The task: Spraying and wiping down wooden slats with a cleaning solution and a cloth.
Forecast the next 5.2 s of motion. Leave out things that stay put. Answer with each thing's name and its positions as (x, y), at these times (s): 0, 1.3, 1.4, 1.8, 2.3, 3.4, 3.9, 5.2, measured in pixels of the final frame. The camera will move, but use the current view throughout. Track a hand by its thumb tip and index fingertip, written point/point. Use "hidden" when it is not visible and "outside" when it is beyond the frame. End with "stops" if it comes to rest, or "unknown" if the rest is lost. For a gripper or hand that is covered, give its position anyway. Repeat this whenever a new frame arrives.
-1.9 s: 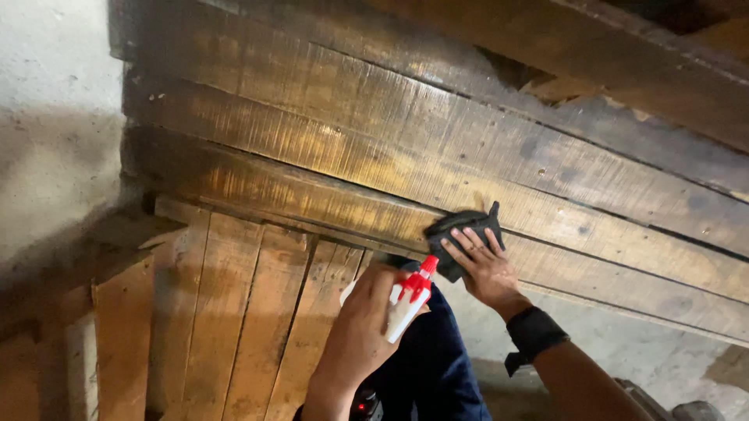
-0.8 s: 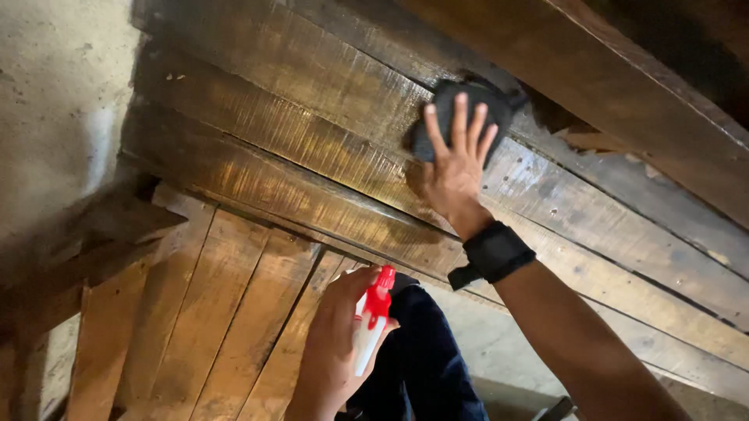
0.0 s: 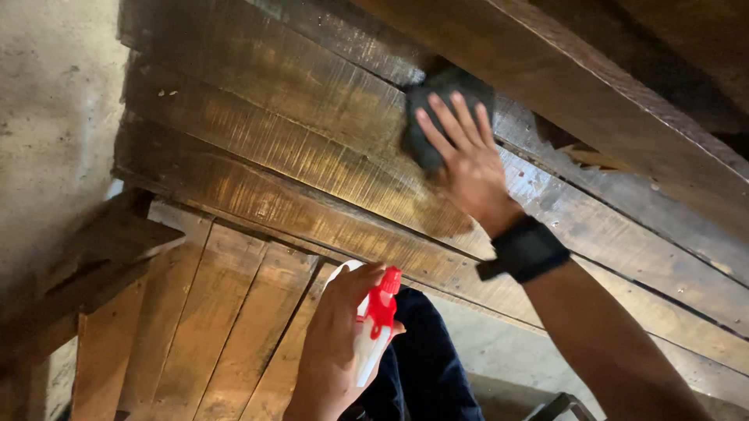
white spray bottle with red nozzle: (373, 316) (438, 378) (448, 364) (492, 366) (497, 355) (521, 373) (573, 369) (492, 369)
dark cleaning cloth: (447, 115) (414, 196) (419, 191) (508, 223) (606, 260) (610, 262) (650, 252) (512, 218)
left hand: (405, 326)/(379, 272) (456, 382)/(446, 340) (464, 375)/(456, 337) (508, 372)/(496, 337) (512, 364)/(500, 337) (531, 375)/(528, 351) (583, 378)/(586, 340) (508, 384)/(499, 340)
right hand: (442, 166)/(419, 111) (403, 230)/(398, 189) (412, 232)/(403, 192) (501, 264)/(493, 231) (596, 290)/(587, 260) (599, 291)/(594, 261) (616, 253)/(653, 239) (531, 238)/(513, 223)

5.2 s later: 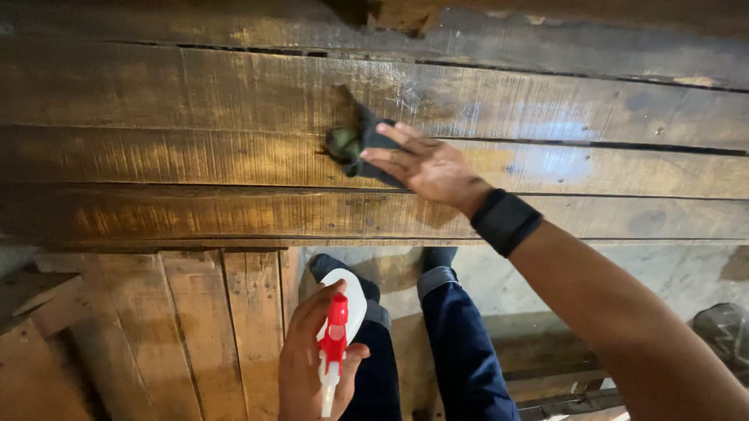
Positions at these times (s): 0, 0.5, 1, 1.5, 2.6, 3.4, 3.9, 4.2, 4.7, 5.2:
white spray bottle with red nozzle: (336, 327) (386, 313) (420, 309) (453, 322) (438, 348) (489, 350) (468, 361) (425, 380) (398, 392) (433, 367)
dark cleaning cloth: (370, 147) (606, 92) (570, 90) (481, 106) (644, 180) (628, 198) (522, 169) (371, 179) (337, 158) (598, 118)
left hand: (368, 339)/(336, 292) (417, 326)/(387, 283) (444, 322)/(419, 283) (476, 341)/(460, 298) (450, 347)/(435, 327) (503, 356)/(502, 327) (487, 364)/(476, 330) (448, 386)/(427, 358) (424, 397)/(396, 374) (458, 374)/(432, 345)
right hand: (406, 162)/(368, 152) (619, 133)/(608, 95) (532, 132)/(549, 88) (476, 169)/(469, 118) (617, 210)/(626, 174) (595, 229)/(608, 195) (487, 210)/(497, 167) (376, 234)/(353, 194) (373, 188)/(347, 177) (592, 159)/(582, 128)

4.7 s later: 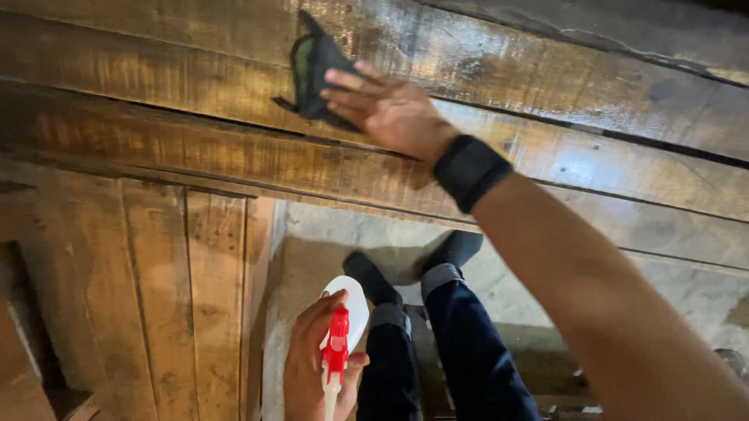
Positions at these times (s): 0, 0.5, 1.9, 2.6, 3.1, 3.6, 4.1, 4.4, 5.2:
white spray bottle with red nozzle: (339, 332) (381, 307) (410, 325) (491, 318) (603, 301) outside (698, 282) (617, 289) (656, 303)
dark cleaning cloth: (324, 80) (629, 83) (540, 205) (628, 228) (625, 221) (730, 217) outside (549, 42) outside
left hand: (370, 345)/(341, 311) (410, 322)/(384, 282) (431, 343)/(414, 298) (505, 329)/(496, 298) (609, 315)/(614, 277) (748, 327)/outside (702, 312)/(720, 254) (631, 330)/(634, 265) (672, 340)/(675, 282)
right hand: (360, 122)/(332, 103) (616, 132)/(608, 94) (541, 255)/(518, 219) (607, 269)/(608, 227) (629, 258)/(637, 217) (689, 236)/(729, 205) (685, 106)/(747, 63) (519, 107)/(533, 41) outside

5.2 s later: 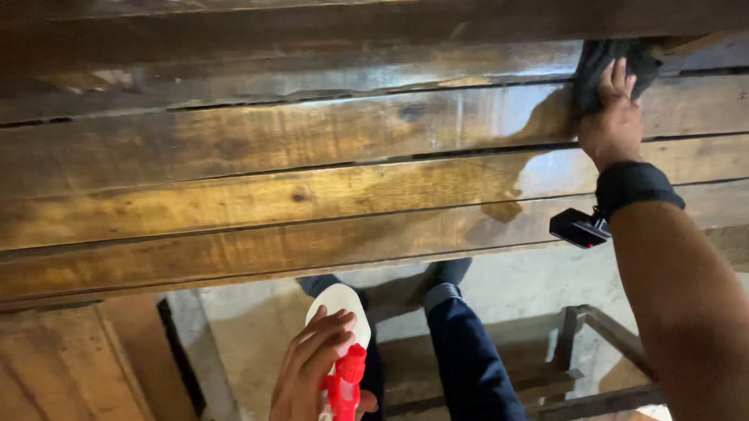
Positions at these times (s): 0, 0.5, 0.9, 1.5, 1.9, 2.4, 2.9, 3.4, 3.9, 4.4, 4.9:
white spray bottle with red nozzle: (341, 355) (398, 359) (332, 364) (400, 339) (493, 310) (532, 300) (597, 290) (563, 294) (499, 301) (454, 316) (471, 304)
dark cleaning cloth: (614, 72) (514, 103) (311, 231) (496, 213) (637, 195) (650, 196) (652, 193) (672, 134) (421, 130) (488, 68) (592, 73)
left hand: (378, 380)/(344, 335) (431, 387)/(393, 344) (363, 403)/(328, 348) (425, 376)/(392, 320) (506, 323)/(498, 278) (544, 299)/(531, 279) (610, 300)/(607, 270) (579, 306)/(562, 264) (527, 320)/(489, 276) (479, 330)/(442, 287) (500, 320)/(464, 277)
right hand: (578, 112)/(607, 60) (497, 153)/(489, 104) (337, 268)/(303, 248) (504, 244)/(483, 221) (624, 237)/(612, 204) (631, 234)/(629, 198) (628, 229)/(633, 193) (632, 135)/(663, 115) (439, 173)/(420, 139) (496, 93)/(481, 59) (588, 107)/(590, 77)

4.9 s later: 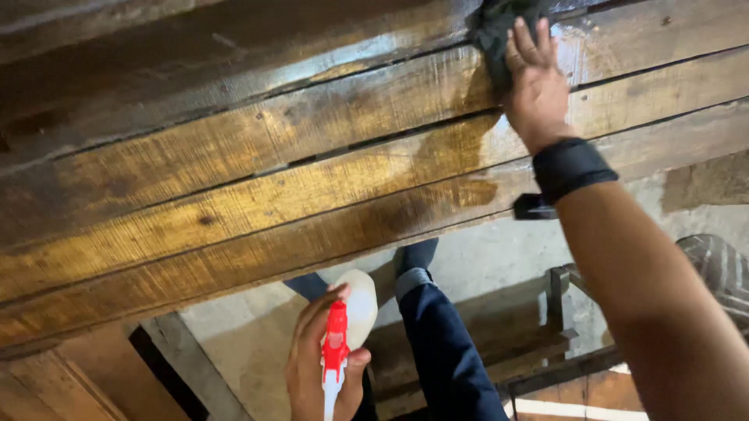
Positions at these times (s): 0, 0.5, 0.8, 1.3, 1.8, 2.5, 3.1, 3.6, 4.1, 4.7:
white spray bottle with red nozzle: (341, 330) (378, 341) (443, 343) (517, 321) (523, 308) (458, 322) (570, 282) (644, 265) (645, 227) (672, 234)
dark cleaning cloth: (511, 37) (394, 176) (427, 199) (597, 162) (594, 170) (401, 233) (687, 130) (685, 128) stops
left hand: (370, 344)/(337, 300) (401, 360)/(371, 310) (465, 365)/(439, 311) (538, 333)/(508, 288) (550, 321)/(512, 276) (479, 332)/(457, 288) (587, 279)/(566, 253) (662, 262)/(636, 245) (673, 227)/(635, 215) (699, 231)/(657, 215)
right hand: (515, 76)/(511, 43) (401, 225)/(378, 192) (452, 238)/(428, 214) (605, 203)/(587, 178) (573, 213)/(575, 176) (430, 262)/(409, 249) (670, 169)/(672, 132) (687, 171)/(667, 134) (682, 172)/(666, 135) (678, 169)/(670, 132)

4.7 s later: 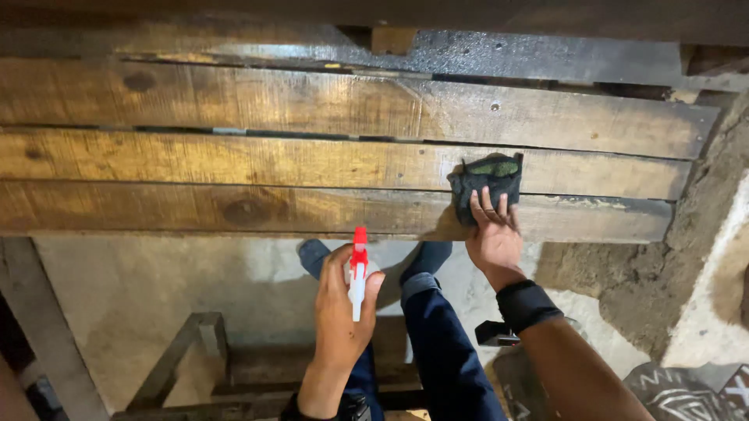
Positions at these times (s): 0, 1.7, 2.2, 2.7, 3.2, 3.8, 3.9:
white spray bottle with red nozzle: (358, 271) (243, 300) (264, 312) (262, 320) (252, 329) (324, 323) (334, 325)
dark cleaning cloth: (487, 188) (474, 100) (520, 97) (419, 88) (289, 167) (493, 212) (510, 210)
left hand: (380, 274)/(354, 249) (263, 301)/(241, 273) (283, 313)/(260, 282) (282, 325)/(258, 294) (271, 334)/(247, 302) (335, 325)/(325, 298) (343, 329)/(336, 306)
right hand: (476, 230)/(473, 193) (471, 146)/(466, 107) (483, 113)/(513, 85) (386, 122)/(402, 80) (315, 207)/(276, 180) (502, 250)/(483, 225) (514, 248)/(498, 222)

